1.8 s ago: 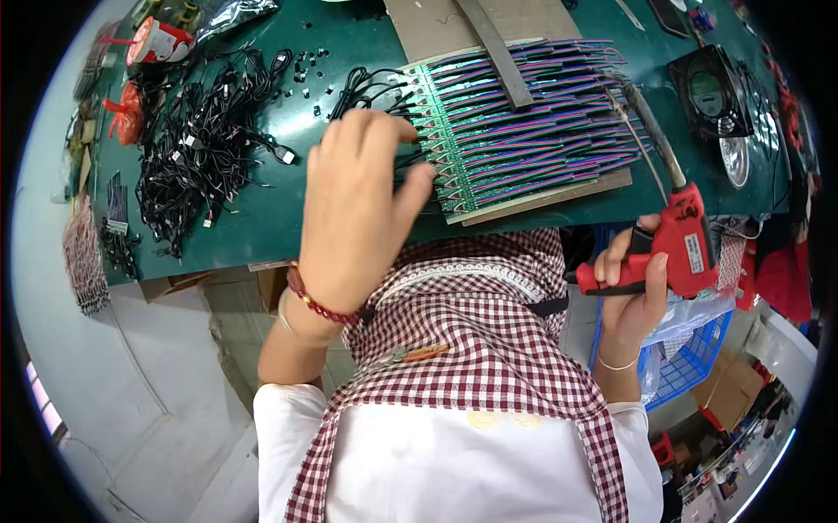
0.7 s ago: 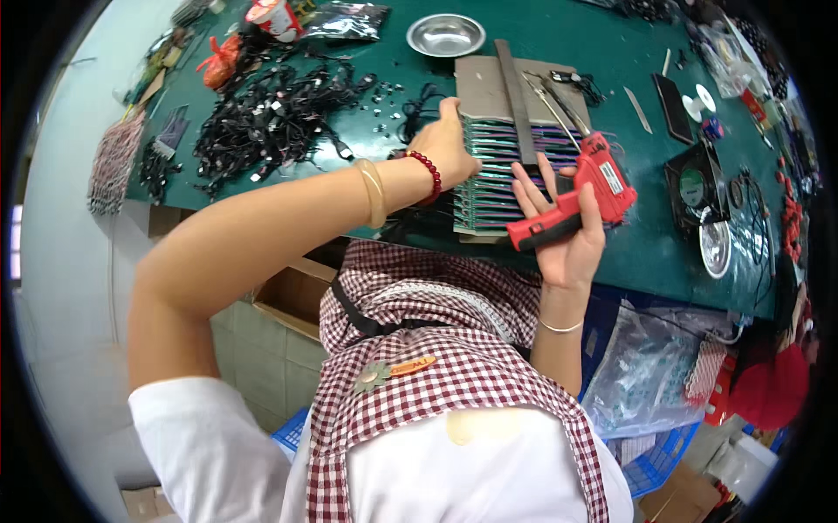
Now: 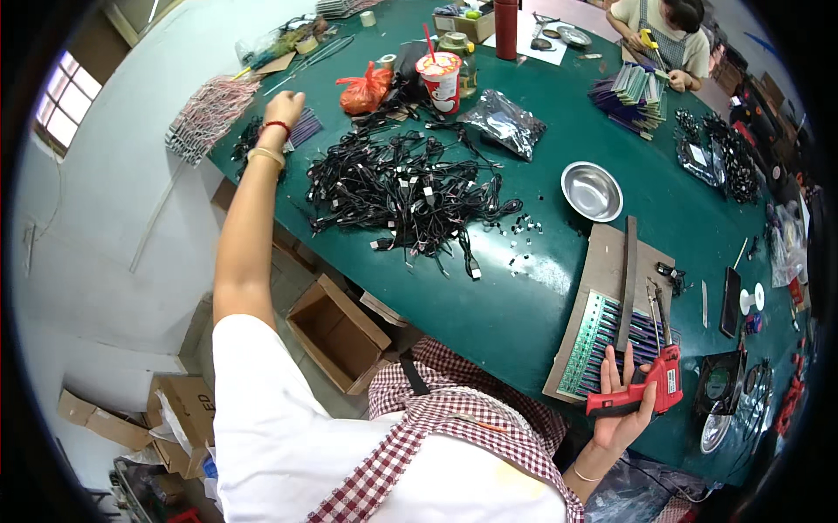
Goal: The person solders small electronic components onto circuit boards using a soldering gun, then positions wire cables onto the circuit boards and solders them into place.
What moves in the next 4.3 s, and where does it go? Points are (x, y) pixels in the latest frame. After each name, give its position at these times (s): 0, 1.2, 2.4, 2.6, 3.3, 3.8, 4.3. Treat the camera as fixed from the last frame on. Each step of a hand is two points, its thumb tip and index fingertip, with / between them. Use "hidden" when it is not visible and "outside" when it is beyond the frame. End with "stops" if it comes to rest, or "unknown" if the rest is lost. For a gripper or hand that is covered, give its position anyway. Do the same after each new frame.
red soldering gun: (663, 377) hidden hidden (725, 493) (608, 370) (636, 381) (622, 383)
circuit board strip with black cables: (283, 139) (298, 129) stops
small black component: hidden hidden (576, 349) (574, 370) (564, 380) (562, 295) (564, 291)
left hand: (303, 93)/(293, 96) (527, 252)/(523, 245) (571, 349)/(579, 346) (569, 370)/(575, 364) (553, 379)/(553, 376) (558, 289)/(554, 294) (561, 288)/(557, 293)

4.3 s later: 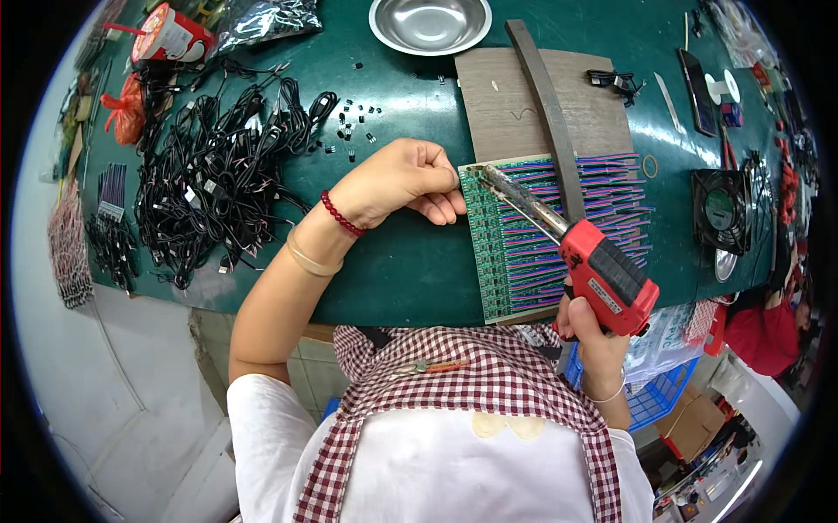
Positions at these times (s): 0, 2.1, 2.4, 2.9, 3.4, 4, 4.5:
red soldering gun: (600, 268) (644, 285) (649, 288) (655, 283) (594, 271) (577, 267) (609, 281)
small black component: hidden hidden (436, 78) (479, 170) (524, 305) (514, 305) (458, 187)
left hand: (453, 177)/(451, 186) (437, 116)/(438, 96) (442, 86)/(430, 78) (491, 189)/(495, 199) (518, 313)/(518, 303) (501, 311)/(503, 308) (457, 190)/(447, 199)
right hand: (570, 303)/(574, 277) (610, 312)/(612, 280) (616, 312)/(618, 282) (594, 315)/(610, 275) (533, 308)/(540, 295) (524, 310)/(535, 291) (573, 312)/(582, 281)

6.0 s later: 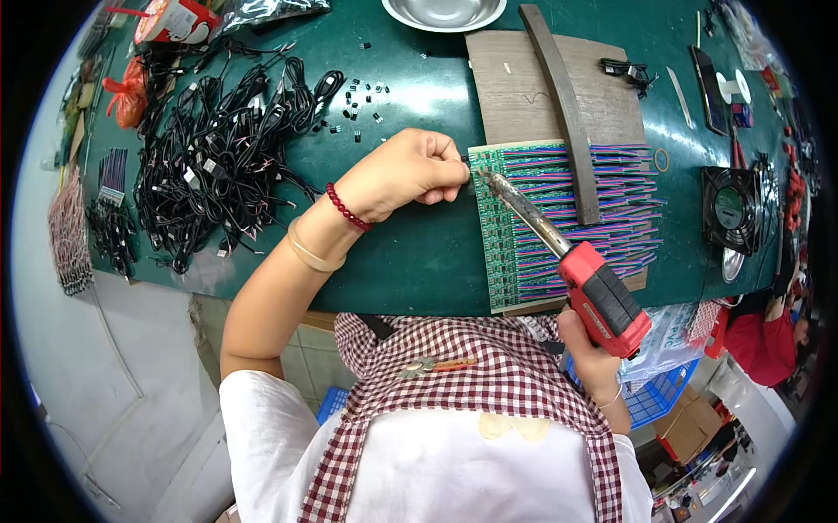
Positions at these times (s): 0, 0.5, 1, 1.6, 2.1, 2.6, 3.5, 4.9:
red soldering gun: (596, 290) (616, 291) (649, 296) (656, 290) (602, 281) (574, 271) (603, 295) (591, 304)
small black component: hidden hidden hidden hidden (539, 309) (523, 309) (471, 184) (471, 184)
left hand: (467, 174)/(455, 181) (467, 172)/(458, 178) (392, 87)/(376, 88) (367, 93)/(352, 89) (531, 300)/(528, 299) (506, 304)/(502, 301) (468, 183)/(455, 189) (470, 184)/(451, 186)
right hand: (559, 316)/(568, 301) (570, 320)/(580, 297) (602, 314)/(616, 284) (617, 309)/(623, 280) (544, 316)/(559, 285) (528, 306)/(546, 272) (561, 322)/(566, 306) (551, 329)/(560, 312)

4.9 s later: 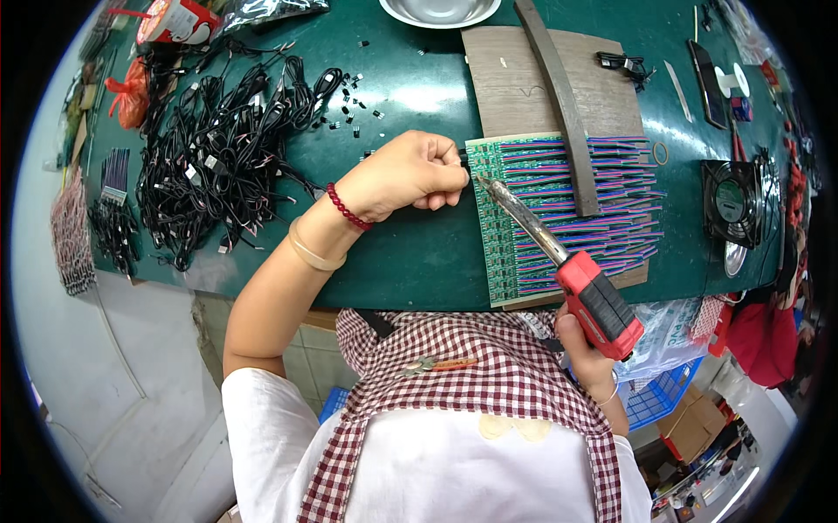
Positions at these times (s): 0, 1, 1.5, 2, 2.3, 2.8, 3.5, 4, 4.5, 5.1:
red soldering gun: (592, 298) (605, 292) (636, 297) (669, 297) (630, 264) (599, 268) (615, 292) (597, 297) (599, 302) (605, 305)
small black component: hidden hidden hidden hidden (515, 283) (524, 303) (470, 191) stops
left hand: (468, 178)/(450, 180) (467, 177)/(452, 182) (428, 56)/(413, 43) (442, 96)/(433, 113) (507, 283)/(516, 267) (513, 306)/(517, 292) (467, 190)/(455, 194) stops
right hand: (552, 324)/(561, 307) (563, 317)/(571, 301) (595, 318)/(604, 284) (629, 320)/(629, 281) (567, 301)/(587, 253) (528, 311)/(546, 274) (576, 320)/(579, 300) (559, 323)/(564, 306) (557, 325)/(564, 308) (560, 329)/(568, 312)

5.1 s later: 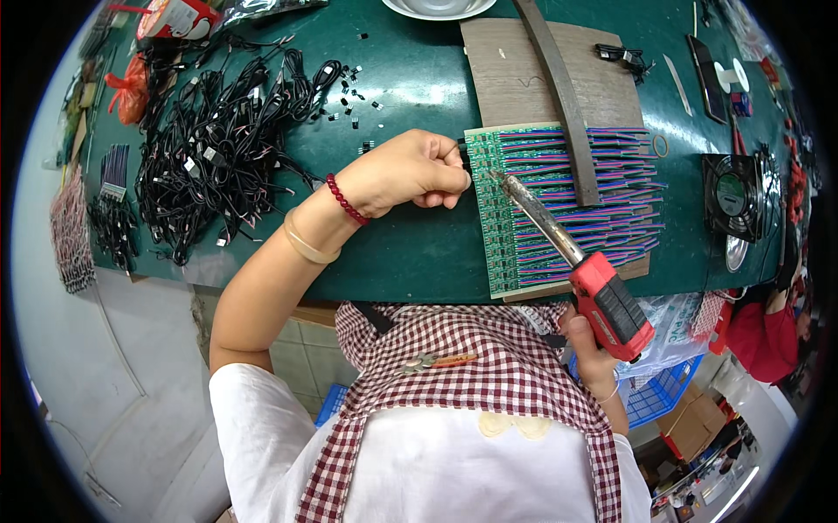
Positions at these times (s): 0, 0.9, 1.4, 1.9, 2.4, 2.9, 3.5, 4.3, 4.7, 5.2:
red soldering gun: (606, 298) (632, 299) (641, 299) (587, 233) (619, 270) (600, 301) (591, 307) (612, 308) (629, 309) (602, 286)
small black component: hidden hidden hidden (525, 274) (479, 214) (473, 194) stops
left hand: (466, 183)/(453, 182) (447, 181)/(437, 178) (384, 154)/(376, 146) (515, 276)/(515, 263) (469, 213)/(461, 218) (469, 191)/(455, 197) (470, 193)/(456, 193) (469, 194)/(457, 202) (348, 151)/(333, 149) (527, 302)/(527, 294)
right hand: (561, 323)/(569, 305) (590, 321)/(600, 284) (601, 319)/(606, 282) (527, 282)/(538, 259) (567, 297)/(567, 276) (563, 323)/(568, 307) (553, 331)/(559, 315) (569, 328)/(573, 314) (590, 330)/(596, 292) (539, 313)/(556, 277)

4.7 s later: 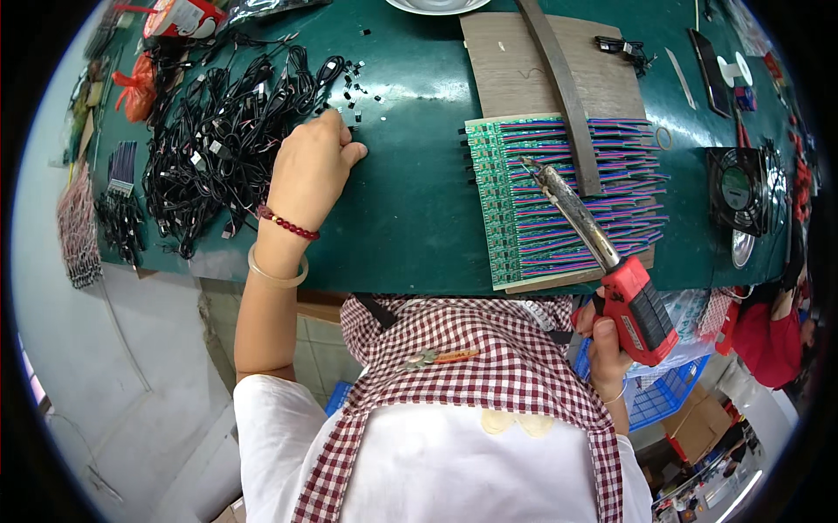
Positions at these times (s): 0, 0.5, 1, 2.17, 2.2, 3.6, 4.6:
red soldering gun: (634, 302) (605, 277) (578, 262) (595, 307) (595, 308) (617, 295) (606, 284)
small black component: hidden (537, 293) (526, 289) (477, 195) stops
left hand: (352, 144)/(337, 142) (529, 292)/(530, 284) (513, 290)/(507, 288) (472, 196)/(460, 197) (472, 196)/(460, 197) (473, 184)/(458, 192) (537, 302)/(528, 308)
right hand: (594, 323)/(600, 286) (542, 304)/(558, 267) (529, 295)/(537, 275) (557, 327)/(565, 313) (556, 328)/(565, 314) (576, 314)/(581, 301) (535, 309)/(553, 278)

